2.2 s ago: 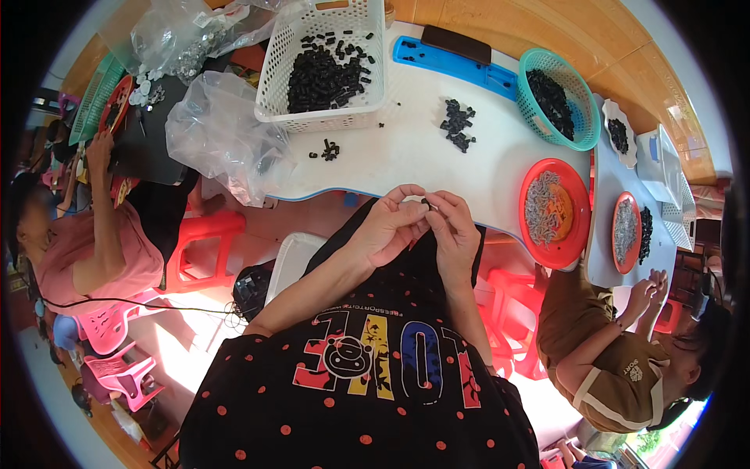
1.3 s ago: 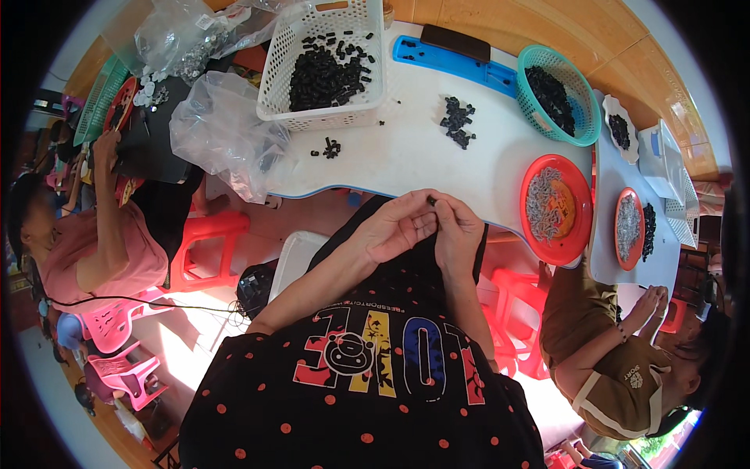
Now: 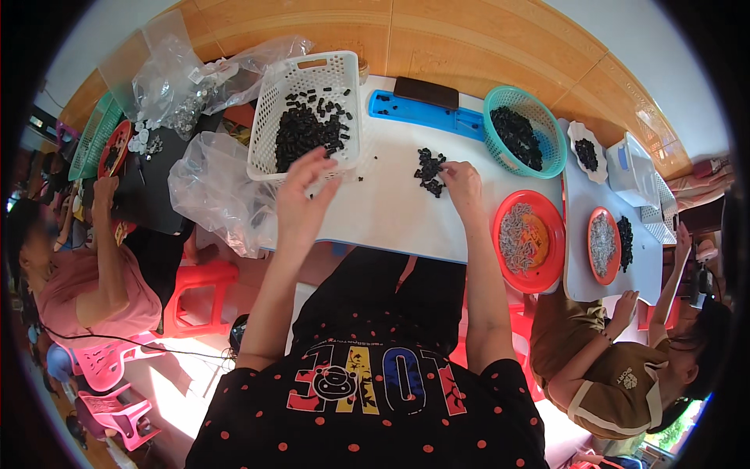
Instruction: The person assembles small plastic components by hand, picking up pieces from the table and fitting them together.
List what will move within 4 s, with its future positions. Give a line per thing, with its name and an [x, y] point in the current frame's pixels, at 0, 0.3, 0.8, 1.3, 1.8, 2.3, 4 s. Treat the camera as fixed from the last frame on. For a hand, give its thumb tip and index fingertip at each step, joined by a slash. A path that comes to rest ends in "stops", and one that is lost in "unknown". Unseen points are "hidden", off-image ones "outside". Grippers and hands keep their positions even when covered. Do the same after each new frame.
small black plastic housing: [442, 168] [446, 171] [437, 242] [419, 246] [401, 249] [364, 245] hidden
left hand: [335, 183]/[332, 164] [388, 220]/[391, 206] [434, 250]/[440, 235] [414, 253]/[418, 243] [397, 255]/[399, 246] [362, 251]/[363, 243] unknown
right hand: [444, 173]/[446, 167] [449, 178]/[447, 174] [441, 247]/[432, 239] [543, 277]/[546, 276] [504, 237]/[504, 230] [448, 187]/[448, 182] [545, 253]/[546, 247]

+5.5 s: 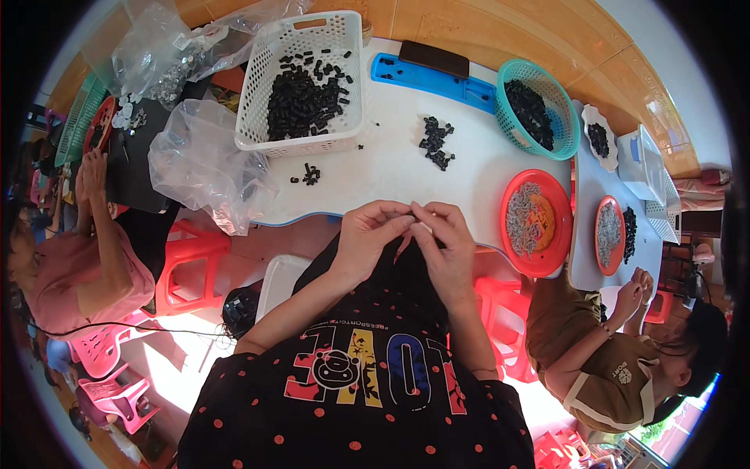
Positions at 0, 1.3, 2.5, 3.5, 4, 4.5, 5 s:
small black plastic housing: [414, 217] [407, 215] [404, 228] [404, 228] [402, 227] hidden hidden
small black plastic cap: hidden [415, 213] [409, 230] [408, 232] [406, 231] hidden hidden
left hand: [406, 220]/[411, 209] [399, 221]/[406, 208] [395, 228]/[403, 217] [394, 227]/[402, 220] [394, 228]/[401, 220] [393, 233]/[410, 220] [397, 229]/[412, 216]
right hand: [415, 227]/[415, 207] [419, 218]/[414, 205] [413, 239]/[416, 227] [411, 240]/[417, 232] [407, 238]/[414, 231] [405, 243]/[400, 225] [406, 235]/[404, 221]

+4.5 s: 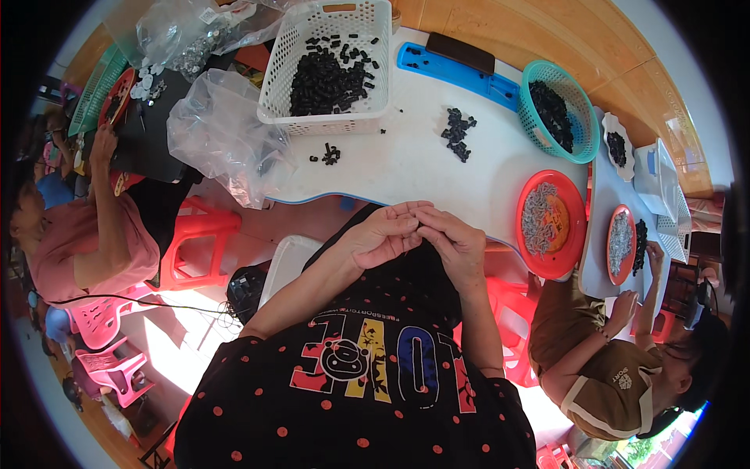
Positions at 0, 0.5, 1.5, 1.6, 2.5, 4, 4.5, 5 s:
small black plastic housing: hidden hidden [460, 146] [460, 145] [448, 210] [463, 231] [443, 213] [428, 195]
left hand: [411, 218]/[428, 207] [415, 214]/[430, 204] [367, 139]/[367, 117] [382, 153]/[383, 136] [447, 219]/[454, 208] [454, 232]/[462, 224] [432, 211]/[440, 206] [417, 195]/[424, 190]
right hand: [422, 228]/[419, 210] [423, 221]/[422, 207] [464, 150]/[467, 145] [464, 149]/[466, 144] [524, 235]/[522, 232] [473, 239]/[475, 234] [473, 182]/[472, 181] [472, 171]/[473, 167]

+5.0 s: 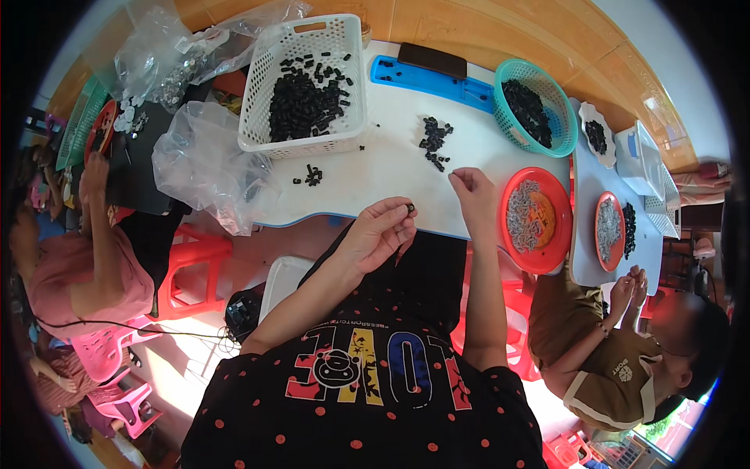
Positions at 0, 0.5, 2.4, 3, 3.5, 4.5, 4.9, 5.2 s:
small black plastic cap: [450, 175] [429, 211] hidden hidden hidden hidden hidden hidden
small black plastic housing: hidden hidden hidden [441, 163] [434, 186] [437, 233] [436, 229] [451, 237]
left hand: [399, 208]/[406, 202] [408, 212]/[414, 205] [409, 226]/[420, 206] [322, 128]/[320, 106] [417, 204]/[423, 188] [432, 239]/[437, 230] [433, 236]/[438, 223] [447, 242]/[453, 232]
right hand: [453, 178]/[454, 174] [433, 217]/[431, 206] [416, 234]/[414, 216] [444, 169]/[448, 163] [438, 191]/[432, 184] [524, 255]/[526, 251] [525, 254]/[530, 254] [530, 249]/[531, 246]

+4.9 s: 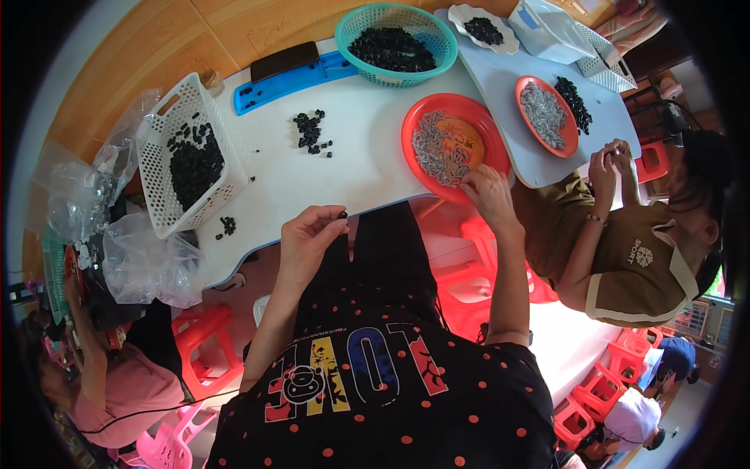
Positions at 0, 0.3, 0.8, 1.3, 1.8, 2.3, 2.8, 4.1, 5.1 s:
small black plastic housing: [342, 215] [357, 216] [355, 220] [351, 221] [346, 226] [313, 224] [303, 213] stops
small metal spring: hidden hidden [463, 159] [363, 212] [345, 221] hidden hidden hidden hidden
small black plastic cap: [329, 155] [329, 155] [329, 155] [329, 155] [329, 155] [330, 154] [321, 199] [304, 212] [309, 216]
left hand: [342, 223]/[343, 208] [354, 223]/[356, 210] [353, 225]/[355, 215] [349, 229]/[350, 219] [341, 234]/[344, 225] [310, 231]/[311, 220] [299, 222]/[298, 212] stops
right hand: [464, 187]/[470, 183] [459, 181]/[461, 176] [472, 169]/[469, 157] [379, 210]/[373, 204] [352, 227]/[345, 206] [334, 156]/[335, 149] [329, 195]/[322, 193] [313, 211]/[309, 205] [317, 213]/[314, 209]

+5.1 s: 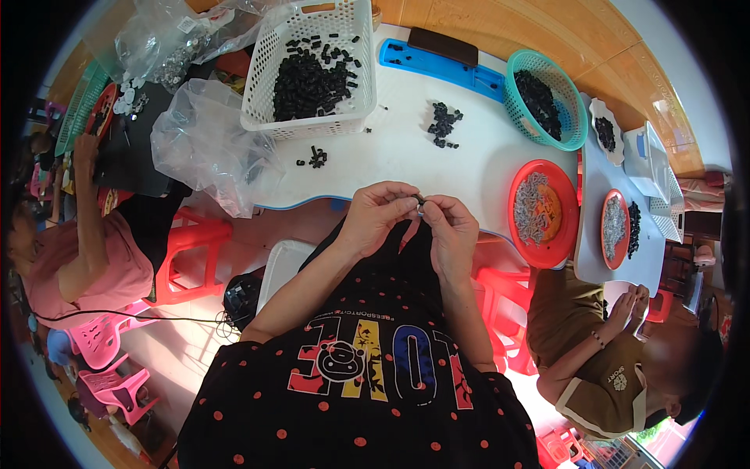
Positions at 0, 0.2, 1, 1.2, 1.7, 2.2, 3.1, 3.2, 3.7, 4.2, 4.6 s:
small black plastic housing: [418, 199] [413, 200] [413, 208] [413, 210] [412, 215] hidden hidden hidden hidden hidden hidden
small black plastic housing: hidden hidden hidden hidden hidden hidden [444, 132] [446, 132] [445, 169] [442, 218] [443, 219]
left hand: [410, 202]/[414, 191] [408, 205]/[412, 192] [408, 220]/[415, 193] [407, 223]/[413, 198] [405, 212]/[416, 200] [317, 100]/[312, 67] [367, 199]/[373, 189] [374, 200]/[380, 191] [443, 204]/[454, 185] [439, 222]/[444, 213] [440, 224]/[445, 213]
right hand: [430, 204]/[428, 198] [421, 207]/[420, 202] [417, 229]/[415, 223] [415, 230]/[414, 225] [422, 223]/[418, 217] [471, 168]/[472, 162] [448, 135]/[446, 126] [448, 136]/[448, 125] [450, 197]/[452, 192] [540, 243]/[544, 240] [534, 248]/[538, 246]

